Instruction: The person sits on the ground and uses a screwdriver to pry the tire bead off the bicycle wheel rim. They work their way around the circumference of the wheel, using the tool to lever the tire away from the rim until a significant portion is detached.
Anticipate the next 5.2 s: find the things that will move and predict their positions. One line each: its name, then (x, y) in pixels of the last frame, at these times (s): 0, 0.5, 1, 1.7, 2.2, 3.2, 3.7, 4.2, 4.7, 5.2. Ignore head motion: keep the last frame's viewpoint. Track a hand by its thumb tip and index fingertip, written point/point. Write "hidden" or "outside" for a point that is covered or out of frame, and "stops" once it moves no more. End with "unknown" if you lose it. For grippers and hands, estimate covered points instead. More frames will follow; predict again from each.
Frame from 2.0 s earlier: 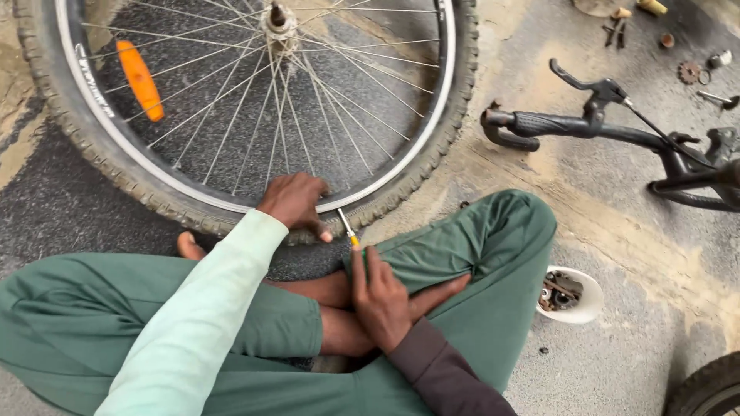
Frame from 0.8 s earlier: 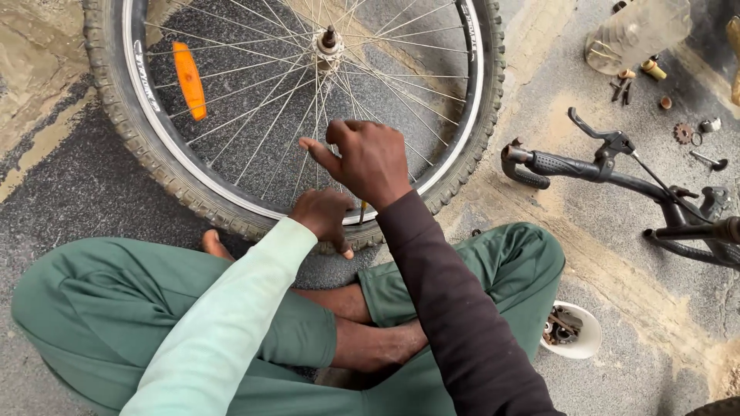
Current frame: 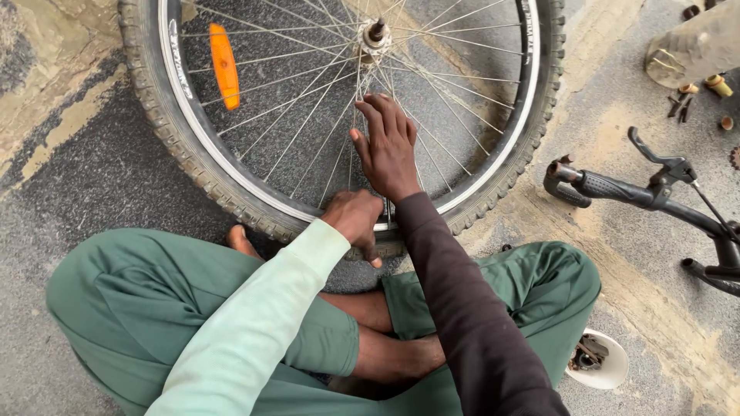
bicycle wheel with orange reflector: (373, 46) (370, 49) (368, 48) (368, 48) (368, 48) (367, 51) (368, 53) (363, 50) (370, 49) (350, 59)
bright green screwdriver with yellow collar: (387, 206) (381, 165) (380, 168) (380, 172) (386, 270) (458, 271) (427, 281) (443, 255) (427, 196) (418, 273)
left hand: (372, 267)/(360, 227) (381, 248)/(363, 219) (388, 189)/(377, 171) (382, 187)/(372, 182) (369, 281)/(376, 270) (341, 248)/(350, 225) (340, 246)/(348, 226) (341, 250)/(350, 223) stops
right hand: (354, 128)/(359, 107) (375, 151)/(391, 109) (369, 156)/(382, 141) (417, 197)/(424, 183) (416, 269)/(416, 242) (462, 287)/(464, 269) (428, 298)/(436, 276) (417, 242)/(441, 212) (392, 137)/(428, 147) (419, 296)/(428, 272)

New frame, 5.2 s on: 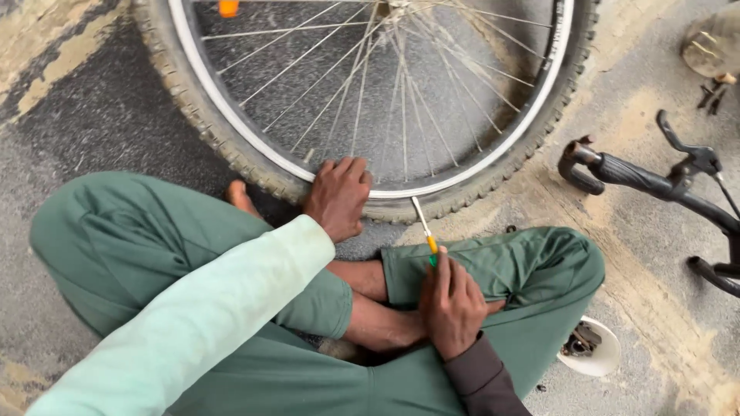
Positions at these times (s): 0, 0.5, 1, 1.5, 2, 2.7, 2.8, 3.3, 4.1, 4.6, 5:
bicycle wheel with orange reflector: (388, 6) outside (397, 2) (397, 7) (399, 7) (393, 6) (405, 3) (405, 3) (405, 3) (405, 3) (397, 11)
bright green screwdriver with yellow collar: (432, 247) (427, 242) (469, 220) (465, 199) (441, 166) (408, 149) (412, 150) (405, 135) (363, 119) (352, 132) (381, 213)
left hand: (358, 218)/(361, 188) (354, 210)/(362, 190) (356, 219)/(361, 190) (353, 210)/(360, 191) (354, 218)/(364, 185) (364, 244)/(363, 178) (405, 202)/(378, 166) (423, 125)/(401, 111) (379, 121)/(370, 107) (372, 132)/(348, 130) (370, 245)/(373, 201)
right hand: (430, 270)/(443, 247) (416, 272)/(411, 248) (490, 203)/(502, 182) (460, 159)/(487, 129) (405, 84)/(418, 72) (369, 67)/(386, 23) (376, 65)/(390, 23) (425, 151)/(454, 101) (481, 375)/(507, 360) (535, 370)/(553, 361) (536, 361)/(549, 348)

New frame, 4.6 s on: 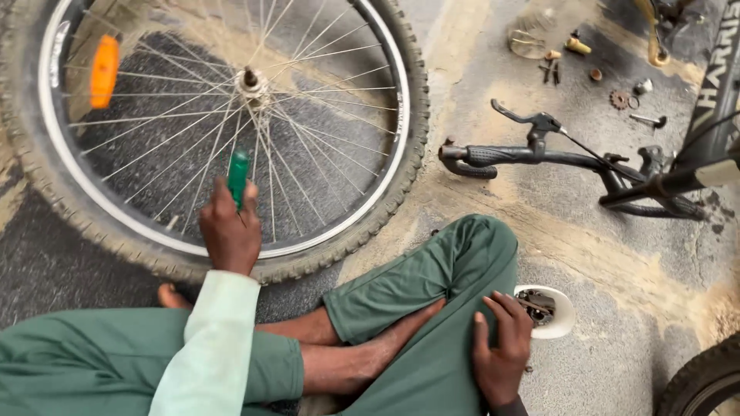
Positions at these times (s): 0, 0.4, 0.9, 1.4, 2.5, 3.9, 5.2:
bicycle wheel with orange reflector: (252, 92) (237, 90) (235, 88) (234, 94) (244, 83) (251, 71) (249, 70)
bright green screwdriver with yellow collar: (236, 192) (299, 245) (274, 213) (268, 217) (289, 216) (306, 209) (302, 204)
dark green screwdriver: hidden hidden hidden hidden (528, 243) (324, 233) (315, 226)
left hand: (251, 184)/(233, 192) (303, 276)/(285, 238) (299, 253)/(275, 215) (294, 256)/(261, 226) (313, 249)/(289, 228) (314, 251)/(296, 215) (309, 250)/(294, 216)
right hand: (480, 316)/(488, 300) (476, 307)/(480, 290) (475, 313)/(481, 293) (485, 379)/(501, 359) (516, 243)/(538, 233) (336, 251)/(332, 227) (316, 233)/(332, 225)

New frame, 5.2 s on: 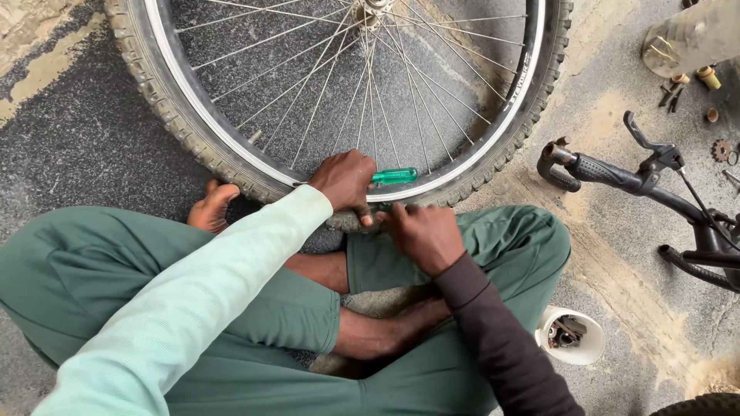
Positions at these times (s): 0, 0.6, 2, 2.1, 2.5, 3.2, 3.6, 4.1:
bicycle wheel with orange reflector: (373, 9) (370, 4) (395, 4) (389, 5) (385, 10) (392, 16) (384, 6) outside
bright green screwdriver with yellow collar: (373, 178) (363, 151) (325, 131) (325, 140) (346, 170) (359, 178) (355, 175) (338, 163)
dark green screwdriver: (385, 209) (387, 180) (422, 181) (424, 198) (388, 227) (378, 221) (383, 163) (329, 146)
left hand: (364, 227)/(360, 185) (389, 198)/(362, 166) (358, 173)/(323, 143) (351, 197)/(317, 153) (354, 230)/(337, 165) (358, 224)/(346, 179) (356, 225)/(344, 180) (367, 200)/(336, 177)
right hand: (384, 217)/(402, 215) (365, 133)/(388, 132) (411, 175)/(433, 149) (415, 197)/(436, 175) (384, 239)/(395, 216) (368, 232)/(383, 212) (364, 161)/(381, 181) (360, 109)/(367, 102)

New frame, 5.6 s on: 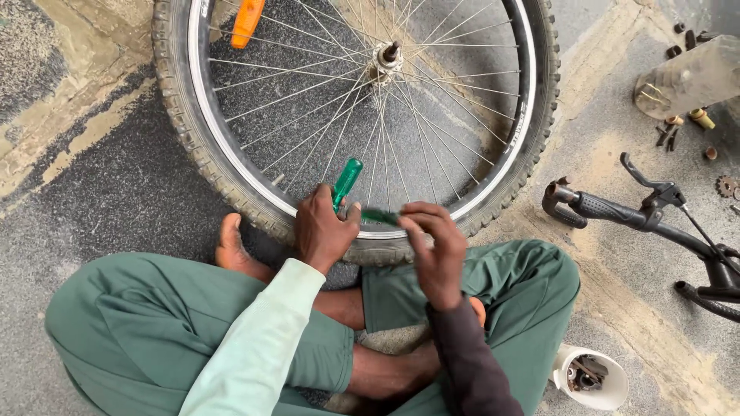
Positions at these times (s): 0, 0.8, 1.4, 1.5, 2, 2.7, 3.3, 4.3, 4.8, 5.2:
bicycle wheel with orange reflector: (386, 65) (387, 71) (380, 64) (378, 64) (376, 70) (379, 67) (382, 66) (377, 77) (374, 85) (368, 80)
bright green screwdriver with yellow collar: (336, 200) (343, 215) (368, 218) (362, 217) (358, 215) (355, 213) (363, 214) (369, 217) (365, 219) (357, 217)
dark green screwdriver: (380, 216) (398, 276) (377, 246) (374, 245) (385, 253) (401, 264) (390, 252) (390, 244) (394, 229) (397, 216)
left hand: (357, 206)/(338, 205) (350, 259)/(346, 210) (364, 253)/(352, 213) (364, 254)/(349, 216) (352, 228)/(344, 220) (373, 259)/(347, 225) (373, 247)/(355, 225) (372, 244)/(358, 226) (371, 253)/(355, 230) (374, 252)/(352, 230)
right hand: (400, 221)/(403, 217) (395, 285)/(401, 258) (372, 268)/(376, 244) (369, 266)/(375, 243) (378, 209)/(380, 197) (399, 269)/(402, 251) (384, 272)/(385, 246) (383, 248)/(395, 252) (386, 220)/(408, 227) (373, 159)/(387, 177)

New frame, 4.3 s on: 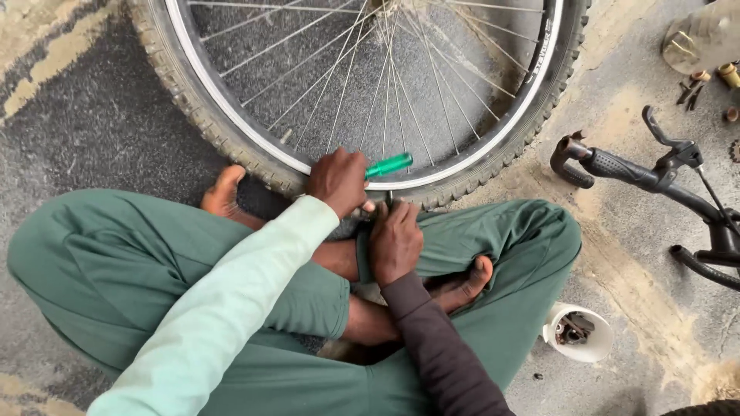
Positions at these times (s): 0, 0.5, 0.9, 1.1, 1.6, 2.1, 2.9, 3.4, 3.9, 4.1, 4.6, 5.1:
bicycle wheel with orange reflector: (385, 5) (380, 16) (374, 8) outside outside outside (385, 3) (379, 22) (379, 37) (379, 34) stops
bright green screwdriver with yellow collar: (368, 172) (364, 174) (355, 172) (353, 173) (361, 172) (373, 288) (370, 280) stops
dark green screwdriver: (390, 202) (395, 187) (399, 172) (392, 172) (418, 178) (421, 203) (389, 203) (393, 195) (398, 187) (394, 180) (383, 164) (404, 184)
left hand: (370, 201)/(356, 181) (369, 210)/(353, 186) (372, 210)/(349, 186) (378, 206)/(351, 185) (381, 179)/(356, 171) (374, 300)/(383, 289) (366, 221)/(355, 182) (363, 217)/(355, 173) (364, 217)/(353, 175) (364, 216)/(355, 172) (375, 219)/(365, 175) (375, 218)/(360, 183)
right hand: (382, 206)/(395, 210) (388, 176)/(410, 185) (376, 106)/(390, 128) (365, 99)/(372, 109) (403, 163)/(419, 158) (422, 212)/(422, 196) (387, 227)/(396, 205) (394, 211)/(396, 197) (392, 197)/(398, 189) (385, 191)/(401, 185) (355, 135)/(380, 125) (396, 198)/(400, 177)

